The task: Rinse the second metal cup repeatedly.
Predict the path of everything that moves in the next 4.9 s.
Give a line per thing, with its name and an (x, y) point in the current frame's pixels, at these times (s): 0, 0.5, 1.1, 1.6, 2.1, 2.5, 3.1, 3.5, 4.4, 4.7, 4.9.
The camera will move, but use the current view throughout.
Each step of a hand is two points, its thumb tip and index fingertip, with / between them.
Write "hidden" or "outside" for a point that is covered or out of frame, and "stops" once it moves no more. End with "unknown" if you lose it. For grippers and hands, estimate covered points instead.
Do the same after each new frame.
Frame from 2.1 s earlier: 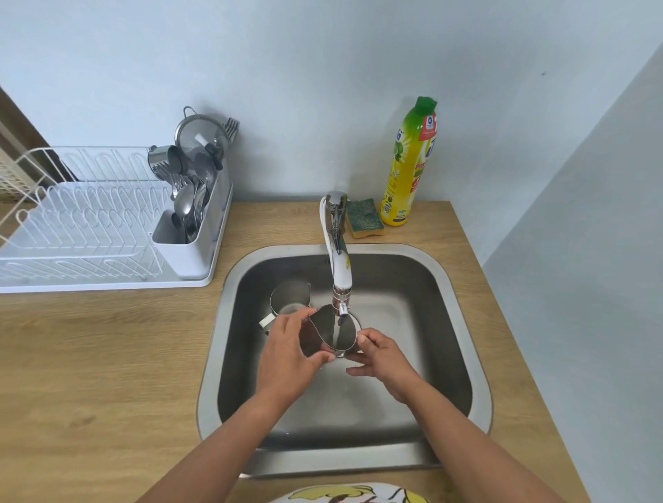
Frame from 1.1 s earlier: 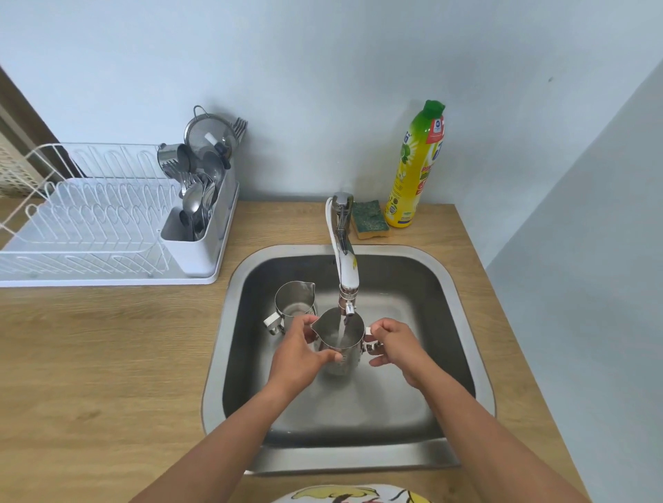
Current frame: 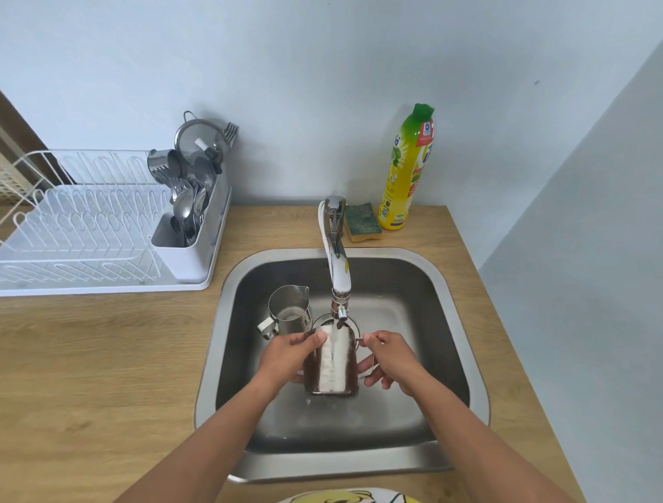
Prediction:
large steel cup with handle: (333, 358) (333, 364) (356, 365) (346, 332) (320, 331) (314, 364) (333, 333) (334, 340) (333, 345) stops
left hand: (326, 337)/(322, 348) (328, 328)/(322, 349) (346, 373)/(340, 356) (347, 358)/(334, 316) (328, 357)/(309, 307) (327, 356)/(305, 332) (340, 362)/(320, 317) (340, 364)/(321, 322) (339, 363)/(319, 322) (340, 357)/(321, 318) (343, 346)/(319, 310)
right hand: (367, 337)/(363, 346) (368, 342)/(368, 356) (370, 332)/(374, 341) (376, 331)/(377, 338) (355, 338)/(350, 342) (352, 339)/(347, 347) (370, 333)/(368, 337) (371, 338)/(369, 341) (369, 338)/(366, 341) (371, 336)/(368, 340) (372, 327)/(371, 334)

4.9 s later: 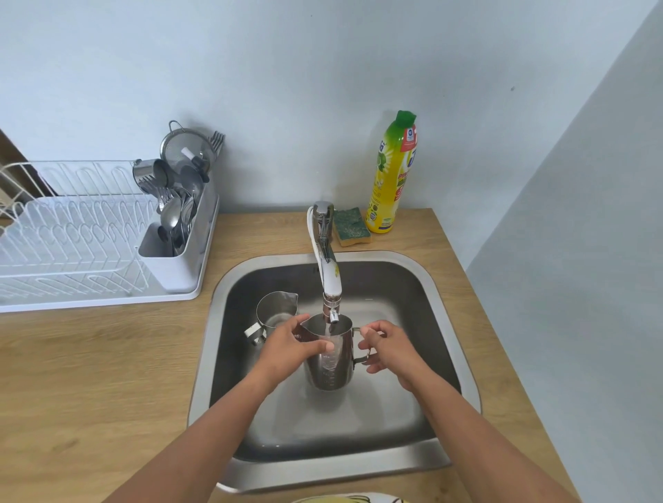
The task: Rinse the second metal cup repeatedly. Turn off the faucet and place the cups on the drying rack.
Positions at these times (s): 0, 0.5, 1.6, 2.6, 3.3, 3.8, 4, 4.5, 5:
large steel cup with handle: (328, 353) (327, 356) (329, 367) (333, 333) (329, 355) (331, 360) (332, 364) (335, 373) (344, 371)
left hand: (335, 349)/(310, 315) (324, 328)/(323, 333) (327, 368)/(307, 341) (335, 356)/(320, 304) (329, 361)/(321, 323) (315, 228)/(319, 199) (319, 227)/(324, 199) (299, 251)/(323, 211) (269, 307)/(256, 281)
right hand: (363, 329)/(362, 336) (365, 333)/(358, 346) (356, 349)/(352, 358) (364, 342)/(359, 348) (361, 337)/(358, 345) (366, 341)/(358, 348) (367, 341)/(360, 352) (363, 351)/(362, 367) (377, 348)/(374, 364)

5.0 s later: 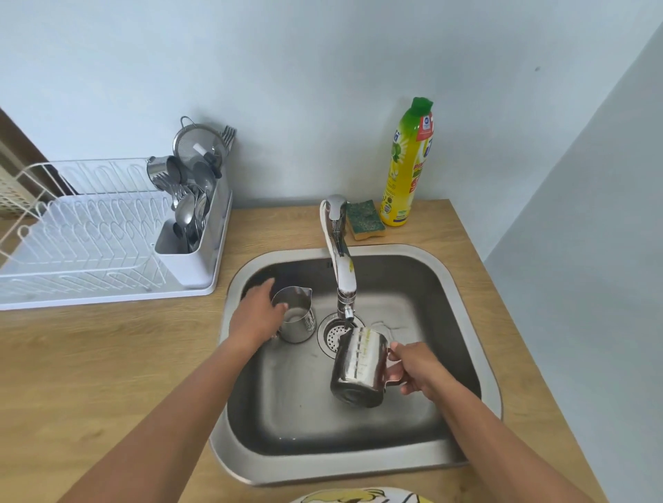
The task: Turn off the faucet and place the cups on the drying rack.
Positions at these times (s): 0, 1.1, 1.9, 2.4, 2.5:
large steel cup with handle: (359, 366) (390, 340) (389, 336) (397, 359) (401, 368)
small steel cup with handle: (294, 313) (301, 347) (318, 356) (291, 376) (298, 385)
left hand: (284, 303)/(271, 276) (304, 346)/(304, 360) (301, 393)/(303, 380) (309, 373)/(310, 375) (297, 362)/(301, 373)
right hand: (393, 344)/(390, 360) (394, 341)/(397, 360) (401, 382)/(384, 371) (401, 361)/(398, 371) (418, 359)/(415, 373)

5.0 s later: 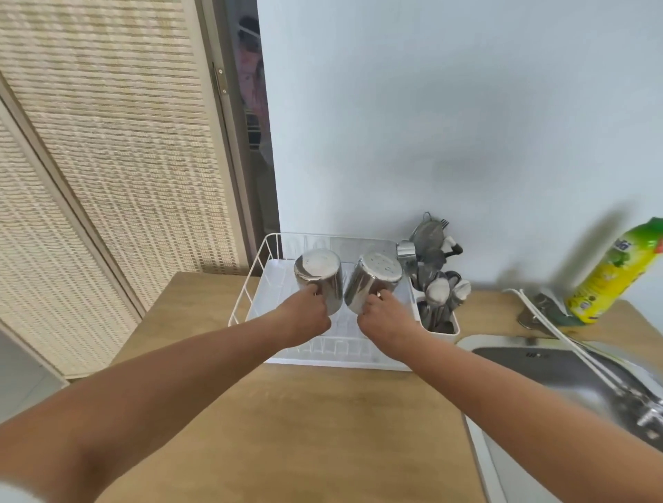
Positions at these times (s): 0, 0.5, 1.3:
large steel cup with handle: (373, 281) (379, 284) (364, 301)
small steel cup with handle: (319, 279) (324, 285) (327, 298)
left hand: (300, 318)/(305, 322) (305, 316)/(307, 322) (323, 300)/(329, 291)
right hand: (381, 323)/(375, 324) (378, 324)/(375, 327) (369, 308)/(372, 293)

